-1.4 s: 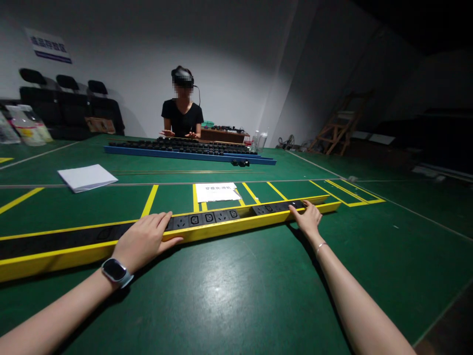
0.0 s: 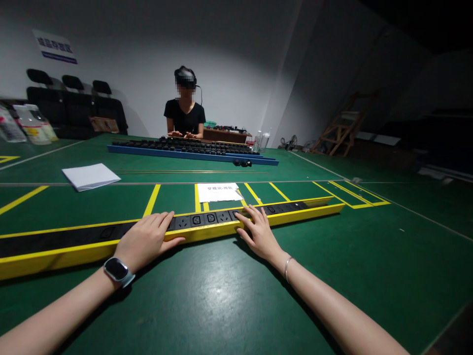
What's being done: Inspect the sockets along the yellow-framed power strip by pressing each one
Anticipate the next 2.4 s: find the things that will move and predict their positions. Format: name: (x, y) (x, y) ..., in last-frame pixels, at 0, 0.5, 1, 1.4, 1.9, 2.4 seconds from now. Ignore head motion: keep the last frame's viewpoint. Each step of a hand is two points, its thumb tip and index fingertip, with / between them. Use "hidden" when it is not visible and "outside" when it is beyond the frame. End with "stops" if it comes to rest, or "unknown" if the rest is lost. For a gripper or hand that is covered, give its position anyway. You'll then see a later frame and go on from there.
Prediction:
black IEC socket module: (236, 214) (243, 213) (247, 213) stops
right hand: (240, 229)/(236, 214) (248, 222)/(243, 214) (252, 220)/(248, 213) stops

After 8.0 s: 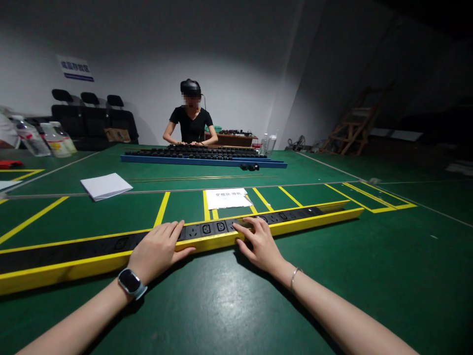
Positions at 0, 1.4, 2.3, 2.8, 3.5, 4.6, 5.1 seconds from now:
black three-pin socket module: (234, 225) (234, 225) (244, 222) (244, 222) (248, 222) stops
right hand: (240, 240)/(234, 225) (237, 243)/(226, 226) (246, 233)/(238, 225) (249, 231)/(241, 225) (255, 229)/(246, 224) (255, 229)/(248, 223) (248, 233)/(242, 221)

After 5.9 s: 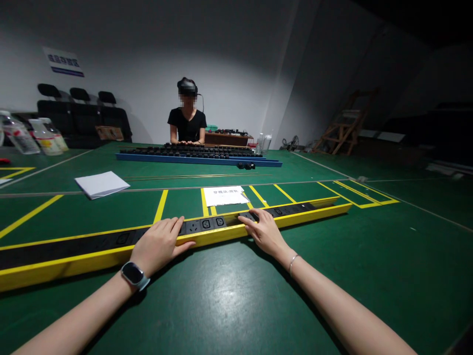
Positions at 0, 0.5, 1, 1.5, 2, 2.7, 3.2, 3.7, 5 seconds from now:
yellow-framed power strip: (213, 232) (213, 232) (213, 232) (213, 232) (213, 232) (213, 232) (213, 232) (213, 232) (243, 226)
black IEC socket module: (220, 222) (220, 222) (220, 222) (220, 222) (220, 222) (220, 222) (220, 222) (220, 222) (257, 215)
left hand: (192, 244)/(184, 218) (192, 244)/(184, 218) (193, 244)/(184, 218) (193, 243)/(185, 219) (192, 244)/(184, 218) (193, 243)/(185, 218) (145, 250)/(151, 224) (143, 251)/(150, 227) (190, 244)/(186, 218)
right hand: (248, 226)/(240, 217) (247, 227)/(240, 218) (247, 226)/(240, 217) (248, 226)/(241, 217) (247, 226)/(241, 217) (247, 226)/(242, 217) (247, 227)/(242, 218) (244, 227)/(241, 217) (256, 226)/(253, 214)

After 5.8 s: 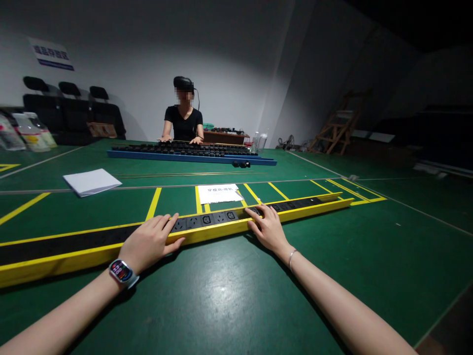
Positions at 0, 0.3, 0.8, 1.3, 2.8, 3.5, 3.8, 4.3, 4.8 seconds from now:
black IEC socket module: (231, 215) (231, 215) (231, 215) (231, 215) (232, 215) (242, 213) (243, 214) (244, 213) (246, 213)
right hand: (250, 221)/(247, 209) (252, 220)/(246, 210) (252, 220)/(249, 210) (252, 219)/(250, 209) (242, 235)/(234, 221) (246, 226)/(242, 214) stops

